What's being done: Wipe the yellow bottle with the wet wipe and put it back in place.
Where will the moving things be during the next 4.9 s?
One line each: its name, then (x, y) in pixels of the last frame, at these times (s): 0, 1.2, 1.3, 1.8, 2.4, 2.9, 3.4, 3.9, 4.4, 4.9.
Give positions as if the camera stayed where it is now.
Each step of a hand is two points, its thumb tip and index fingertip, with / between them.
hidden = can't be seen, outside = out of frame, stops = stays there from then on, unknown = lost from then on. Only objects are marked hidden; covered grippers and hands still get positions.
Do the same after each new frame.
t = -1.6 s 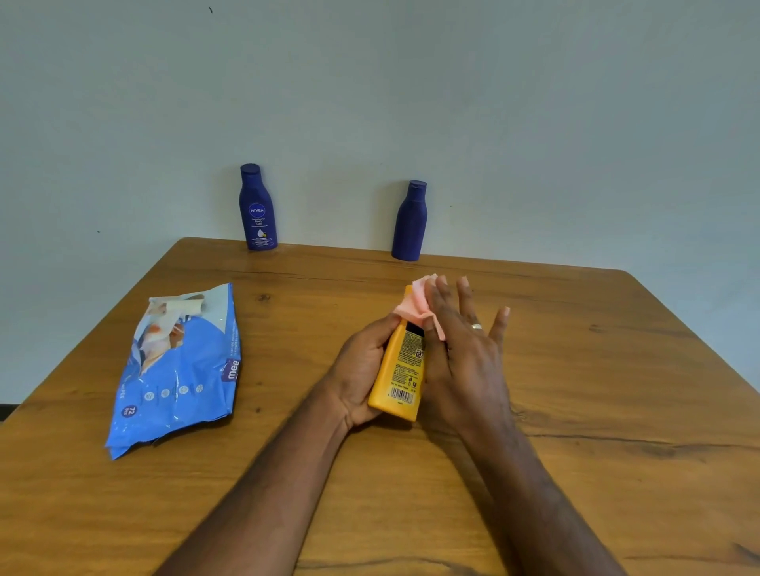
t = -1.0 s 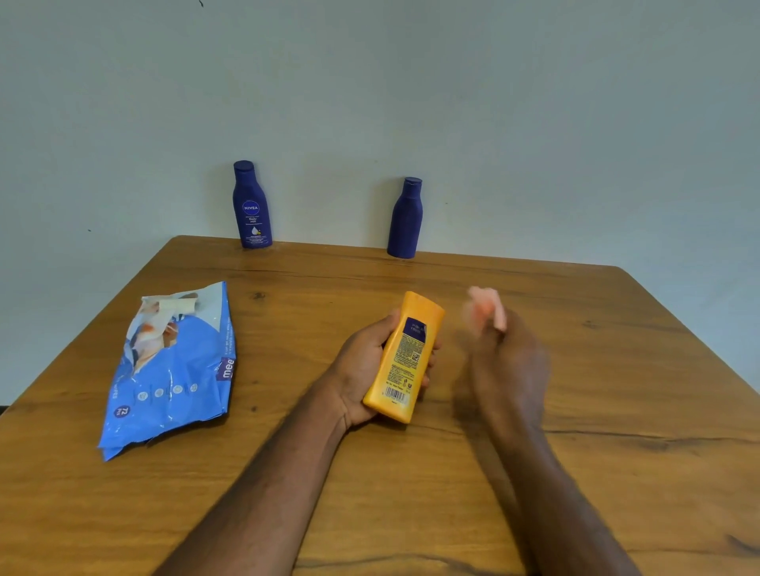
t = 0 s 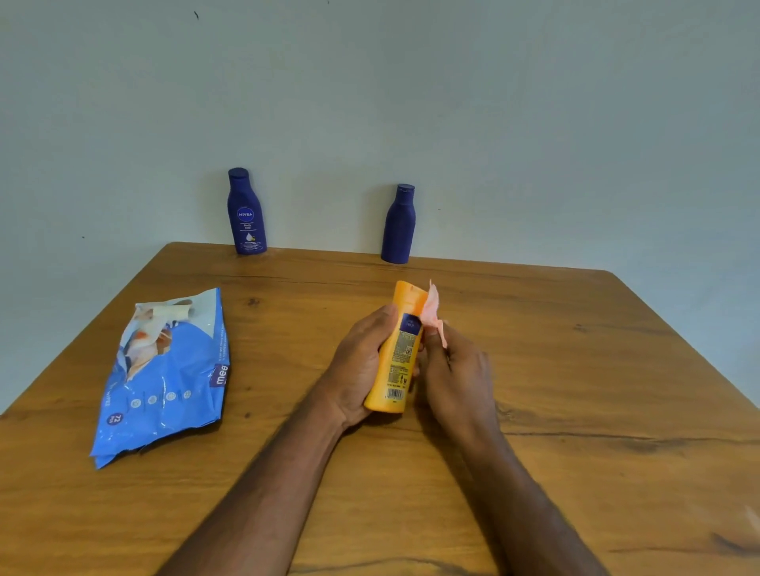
yellow lotion bottle: (398, 348) (404, 363) (405, 361) (406, 361) (406, 360) (400, 357) (399, 352) (407, 358) stops
pink wet wipe: (432, 312) (430, 317) (434, 318) (429, 316) (428, 312) (417, 304) (460, 318) (437, 325) (453, 325) (447, 326)
left hand: (399, 307)/(426, 317) (407, 312)/(435, 325) (408, 312)/(436, 330) (407, 313)/(435, 326) (408, 309)/(436, 318) (398, 309)/(426, 321) (396, 300)/(427, 327) (412, 310)/(438, 316) (428, 319)/(441, 318) (423, 319)/(438, 320)
right hand: (429, 324)/(416, 319) (429, 331)/(436, 296) (438, 331)/(437, 300) (427, 330)/(423, 301) (430, 324)/(429, 299) (421, 321)/(422, 296) (460, 321)/(463, 291) (437, 328)/(435, 287) (451, 327)/(439, 290) (445, 326)/(433, 289)

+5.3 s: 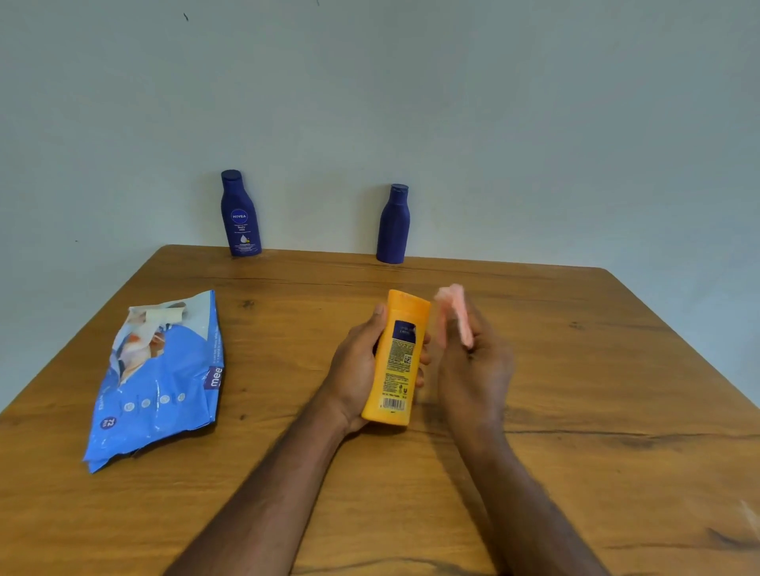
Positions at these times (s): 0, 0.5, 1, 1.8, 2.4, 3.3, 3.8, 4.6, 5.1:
yellow lotion bottle: (398, 357) (349, 338) (353, 339) (330, 314) (319, 315) (314, 315) (323, 315) stops
pink wet wipe: (455, 314) (375, 340) (389, 334) (382, 327) (376, 332) (359, 340) (420, 325) (377, 339) (375, 337)
left hand: (384, 305)/(425, 332) (312, 290)/(365, 294) (312, 296)/(333, 279) (303, 288)/(321, 303) (285, 291)/(301, 306) (285, 289)/(295, 308) (280, 287)/(301, 301) (283, 286)/(293, 298) (281, 286)/(294, 299)
right hand: (448, 315)/(456, 288) (379, 347)/(358, 331) (403, 334)/(372, 344) (383, 347)/(396, 290) (386, 336)/(363, 315) (372, 341)/(347, 318) (439, 316)/(428, 303) (380, 351)/(373, 314) (377, 350)/(377, 308)

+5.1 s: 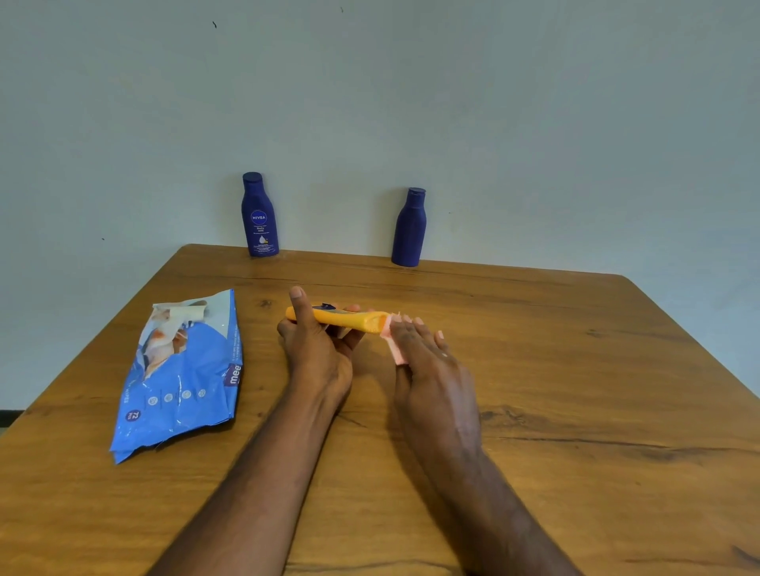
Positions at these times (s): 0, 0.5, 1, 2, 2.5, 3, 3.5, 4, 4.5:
yellow lotion bottle: (338, 318) (348, 319) (353, 320) (338, 316) (345, 317) (353, 331) (362, 328) (383, 362) (403, 374)
pink wet wipe: (392, 340) (437, 329) (457, 323) (389, 347) (417, 334) (420, 327) (356, 360) (391, 322) (431, 308)
left hand: (300, 287)/(311, 300) (307, 288)/(332, 301) (315, 287)/(330, 302) (299, 287)/(313, 302) (306, 290)/(325, 304) (309, 290)/(329, 293) (335, 292)/(370, 289) (370, 302)/(408, 305) (386, 312)/(426, 330)
right hand: (394, 353)/(394, 311) (442, 332)/(440, 326) (449, 327)/(460, 312) (397, 363)/(390, 313) (410, 353)/(416, 307) (407, 342)/(412, 311) (374, 382)/(354, 331) (401, 349)/(406, 295) (434, 333)/(442, 291)

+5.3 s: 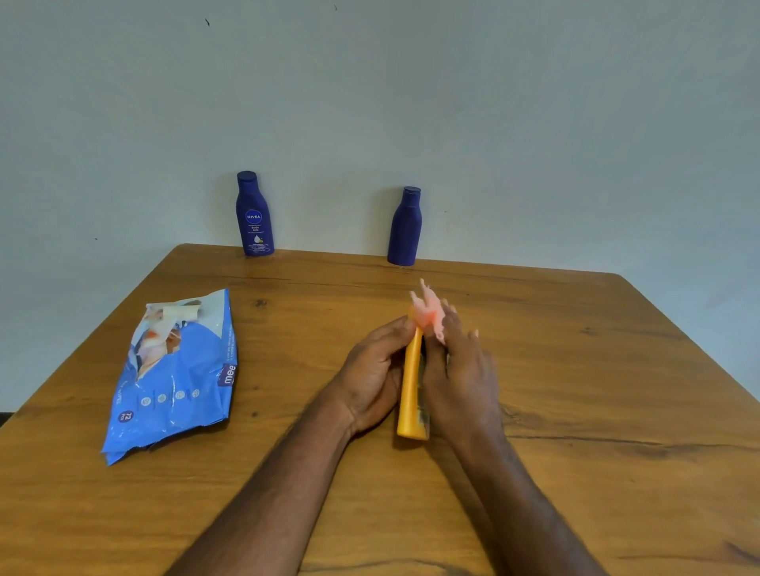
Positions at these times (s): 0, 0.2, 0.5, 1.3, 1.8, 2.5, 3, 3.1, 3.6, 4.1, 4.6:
yellow lotion bottle: (412, 374) (400, 364) (398, 376) (398, 347) (424, 362) (464, 358) (529, 269) (548, 254) (593, 229) (591, 237) (592, 235)
pink wet wipe: (427, 311) (435, 312) (404, 317) (452, 322) (445, 312) (484, 317) (583, 303) (604, 296) (615, 271) (606, 279) (603, 275)
left hand: (415, 327)/(437, 322) (416, 321)/(417, 314) (398, 322)/(405, 320) (370, 302)/(368, 297) (427, 327)/(415, 296) (454, 346)/(444, 315) (504, 273)/(498, 253) (525, 261)/(516, 240) (572, 237)/(564, 220) (574, 243)/(567, 226) (576, 245)/(560, 235)
right hand: (428, 334)/(425, 307) (436, 329)/(421, 316) (416, 341)/(413, 294) (462, 320)/(446, 314) (438, 323)/(416, 311) (494, 317)/(472, 311) (600, 302)/(590, 295) (622, 293)/(616, 286) (638, 263)/(627, 258) (624, 272)/(613, 269) (624, 267)/(618, 265)

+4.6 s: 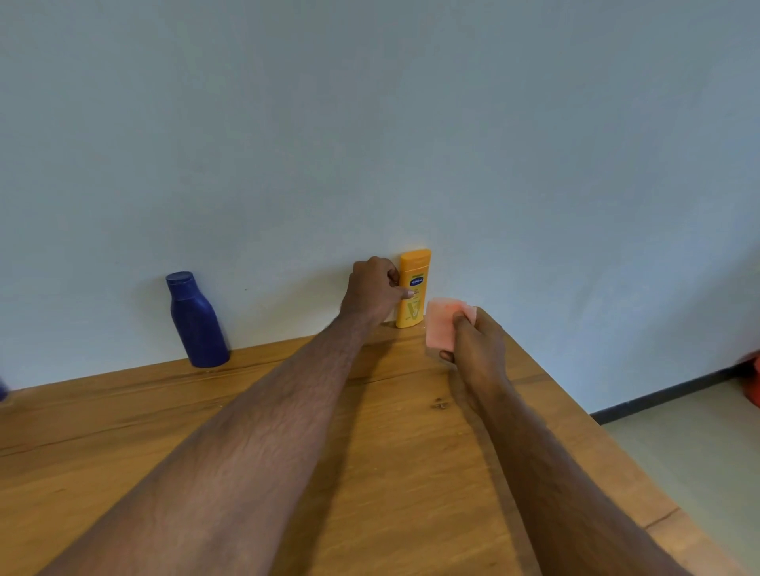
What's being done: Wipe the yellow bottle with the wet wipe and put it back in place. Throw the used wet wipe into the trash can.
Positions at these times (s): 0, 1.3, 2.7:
pink wet wipe: (446, 324) hidden outside

